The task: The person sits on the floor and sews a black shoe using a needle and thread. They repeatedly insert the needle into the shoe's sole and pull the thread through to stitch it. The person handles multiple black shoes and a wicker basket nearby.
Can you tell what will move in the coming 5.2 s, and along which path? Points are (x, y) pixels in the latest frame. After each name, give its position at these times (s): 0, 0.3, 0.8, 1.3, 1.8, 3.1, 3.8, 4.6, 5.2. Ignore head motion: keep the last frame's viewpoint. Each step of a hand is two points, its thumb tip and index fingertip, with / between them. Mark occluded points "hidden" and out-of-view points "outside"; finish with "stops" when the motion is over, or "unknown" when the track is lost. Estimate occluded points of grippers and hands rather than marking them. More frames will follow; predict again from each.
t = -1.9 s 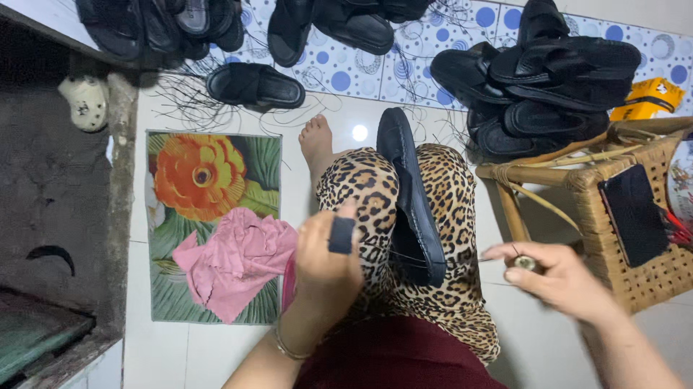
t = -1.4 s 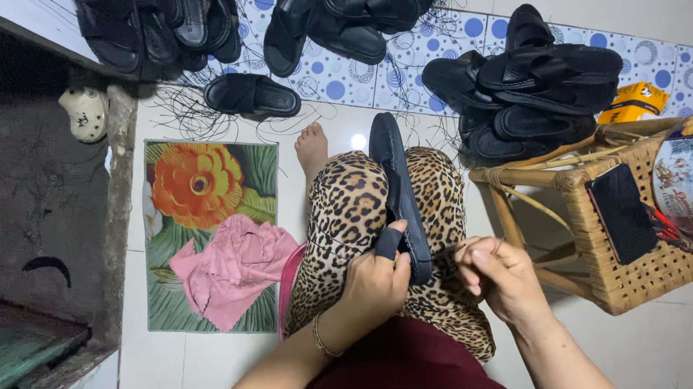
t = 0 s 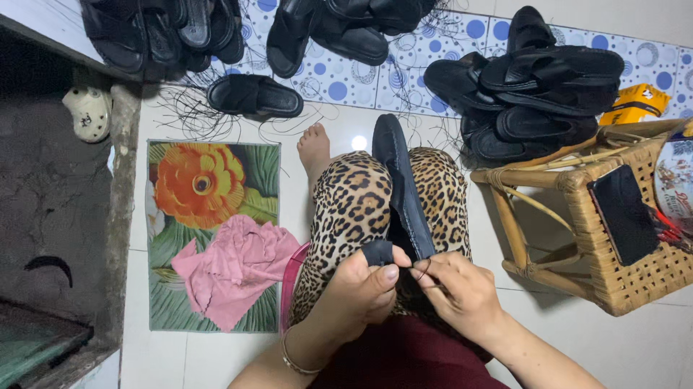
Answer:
black cross-strap sandal: (404, 199) (403, 200) (403, 199) (403, 199) (403, 199) (426, 179) (482, 166) (470, 193) (466, 193)
sewing awl needle with wooden handle: (429, 274) (492, 253) (593, 218) (459, 267) (442, 256) (474, 219) (441, 258) hidden hidden
left hand: (396, 272)/(406, 264) (406, 280)/(412, 274) (372, 280)/(366, 278) (310, 229)/(338, 205) (281, 209)/(306, 220) (328, 262)/(339, 284) (346, 256)/(353, 260) (395, 252)/(393, 261) (414, 287)/(385, 295)
right hand: (417, 275)/(418, 267) (414, 276)/(414, 265) (578, 202)/(572, 203) (443, 266)/(434, 249) (444, 226)/(440, 251) (451, 227)/(445, 199) (451, 219)/(452, 213) (421, 234)/(435, 229) (426, 235)/(433, 239)

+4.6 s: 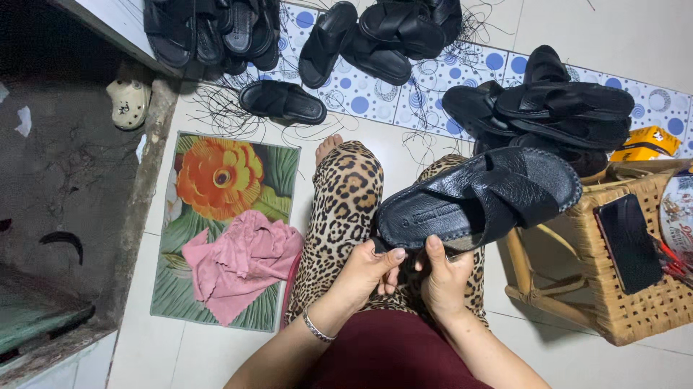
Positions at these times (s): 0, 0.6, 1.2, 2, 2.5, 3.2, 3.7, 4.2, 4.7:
black cross-strap sandal: (480, 199) (476, 196) (424, 184) (424, 190) (422, 189) (418, 180) (422, 183) (424, 189) (420, 190)
sewing awl needle with wooden handle: hidden hidden hidden (466, 263) (468, 262) (437, 253) (443, 256) (473, 258) (483, 260)
left hand: (403, 249)/(399, 258) (418, 286)/(389, 293) (391, 274)/(384, 284) (430, 281)/(411, 223) (432, 281)/(409, 229) (435, 271)/(412, 225) (430, 277)/(421, 271) (423, 260)/(429, 241) (422, 252)/(417, 251)
right hand: (430, 234)/(443, 231) (435, 232)/(441, 239) (431, 227)/(446, 198) (469, 280)/(443, 259) (481, 291)/(440, 261) (441, 259)/(442, 258) (448, 267)/(445, 244) (473, 280)/(449, 259) (473, 257)/(464, 273)

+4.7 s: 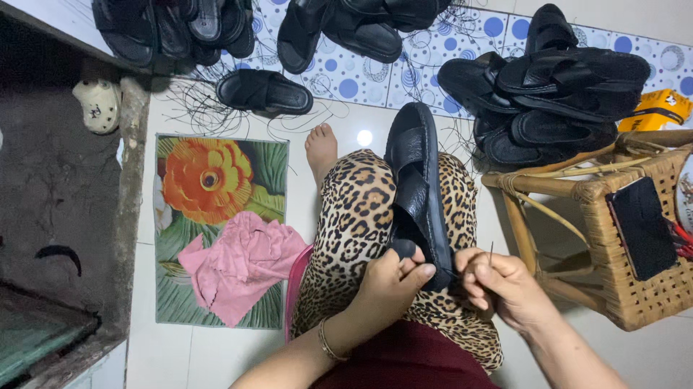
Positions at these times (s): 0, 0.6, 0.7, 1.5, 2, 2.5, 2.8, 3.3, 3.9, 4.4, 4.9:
sewing awl needle with wooden handle: (489, 270) (443, 287) (448, 286) (491, 278) (495, 255) (481, 254) (463, 254) (459, 258) (452, 256) (443, 254) (453, 257)
left hand: (424, 265)/(419, 262) (420, 272)/(418, 253) (406, 266)/(412, 253) (284, 210)/(308, 220) (412, 256)/(405, 246) (265, 225)/(257, 234) (419, 272)/(386, 210) (445, 279)/(416, 215) (442, 277)/(420, 216) (442, 277)/(422, 223) (423, 273)/(424, 272)
right hand: (479, 268)/(470, 283) (435, 285)/(428, 276) (464, 266)/(459, 265) (467, 272)/(456, 278) (480, 240)/(469, 254) (489, 270)/(468, 235) (480, 274)/(455, 249) (481, 274)/(446, 255) (470, 266)/(442, 253) (449, 262)/(447, 252) (457, 266)/(450, 251)

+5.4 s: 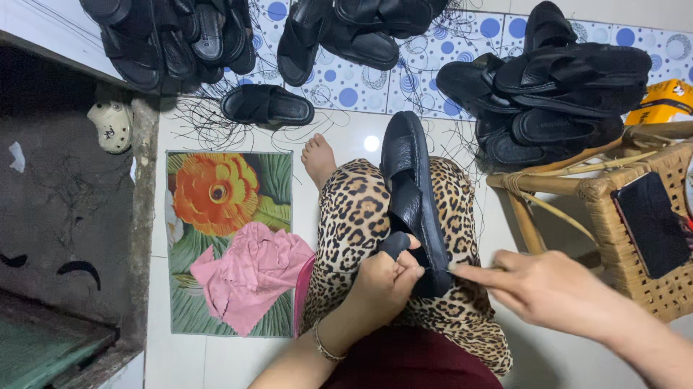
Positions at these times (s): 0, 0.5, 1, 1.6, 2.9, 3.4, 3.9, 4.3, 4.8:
black cross-strap sandal: (415, 203) (414, 196) (412, 185) (411, 183) (436, 180) (428, 196) (424, 198) (411, 202) (427, 268)
sewing awl needle with wooden handle: (483, 272) (485, 239) (491, 219) (605, 226) (514, 223) (505, 225) (507, 228) (452, 261) (487, 241)
left hand: (418, 267)/(410, 275) (462, 289)/(419, 218) (461, 269)/(441, 216) (458, 273)/(433, 217) (463, 277)/(469, 225) (416, 244)/(420, 238) (425, 257)/(428, 238) (403, 274)/(387, 238) (352, 267)/(359, 239)
right hand: (492, 289)/(457, 266) (486, 240)/(467, 216) (489, 207)/(482, 217) (625, 202)/(624, 212) (511, 193)/(502, 207) (504, 195)/(496, 211) (504, 201)/(494, 216) (434, 283)/(445, 237) (532, 248)/(508, 239)

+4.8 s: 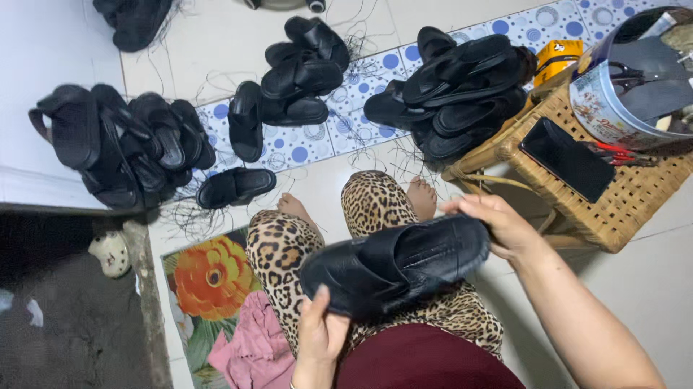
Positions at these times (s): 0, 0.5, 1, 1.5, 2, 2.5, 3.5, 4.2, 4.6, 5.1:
black cross-strap sandal: (394, 266) (387, 264) (386, 263) (370, 218) (347, 218) (348, 220) (340, 226) (343, 226) (348, 222) (356, 228)
sewing awl needle with wooden handle: (429, 222) (451, 195) (453, 214) (455, 236) (464, 271) (465, 216) (360, 287) (364, 289) (369, 277) (384, 266)
left hand: (325, 287)/(327, 262) (335, 301)/(340, 281) (335, 304)/(340, 281) (263, 264)/(260, 225) (393, 287)/(376, 256) (257, 302)/(256, 305) (347, 308)/(315, 324) (362, 304)/(342, 309) (363, 300)/(343, 303) (334, 292)/(319, 281)
right hand: (460, 212)/(444, 214) (447, 180)/(430, 188) (446, 183)/(431, 187) (427, 245)/(417, 216) (432, 259)/(430, 279) (456, 218)/(452, 176) (374, 298)/(349, 284) (368, 292)/(354, 285) (370, 285)/(364, 271) (380, 277)/(371, 239)

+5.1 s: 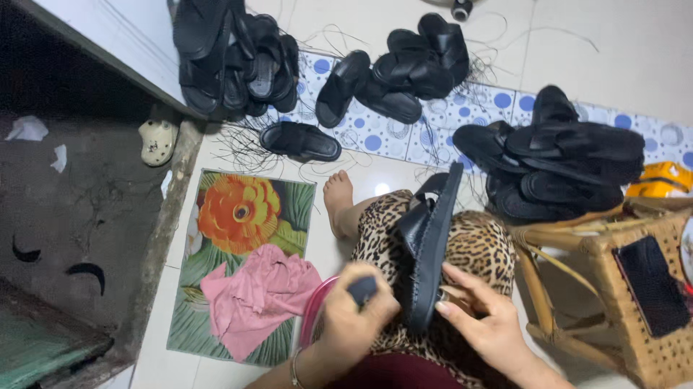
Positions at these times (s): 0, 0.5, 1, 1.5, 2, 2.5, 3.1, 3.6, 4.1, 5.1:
sewing awl needle with wooden handle: (448, 298) (441, 306) (444, 301) (443, 305) (447, 306) (450, 319) (461, 324) (454, 310) (494, 336) (501, 359)
left hand: (402, 301)/(391, 283) (370, 309)/(374, 306) (414, 312)/(401, 278) (381, 344)/(379, 333) (398, 289)/(406, 283) (409, 320)/(416, 298) (432, 330)/(414, 266) (441, 329)/(398, 262) (441, 330)/(417, 274) (424, 309)/(406, 261)
right hand: (440, 306)/(446, 266) (436, 319)/(439, 282) (440, 314)/(442, 278) (440, 315)/(443, 280) (445, 318)/(446, 284) (459, 328)/(442, 297) (464, 338)/(452, 296) (463, 306)/(452, 283) (502, 319)/(491, 338) (529, 366)/(520, 388)

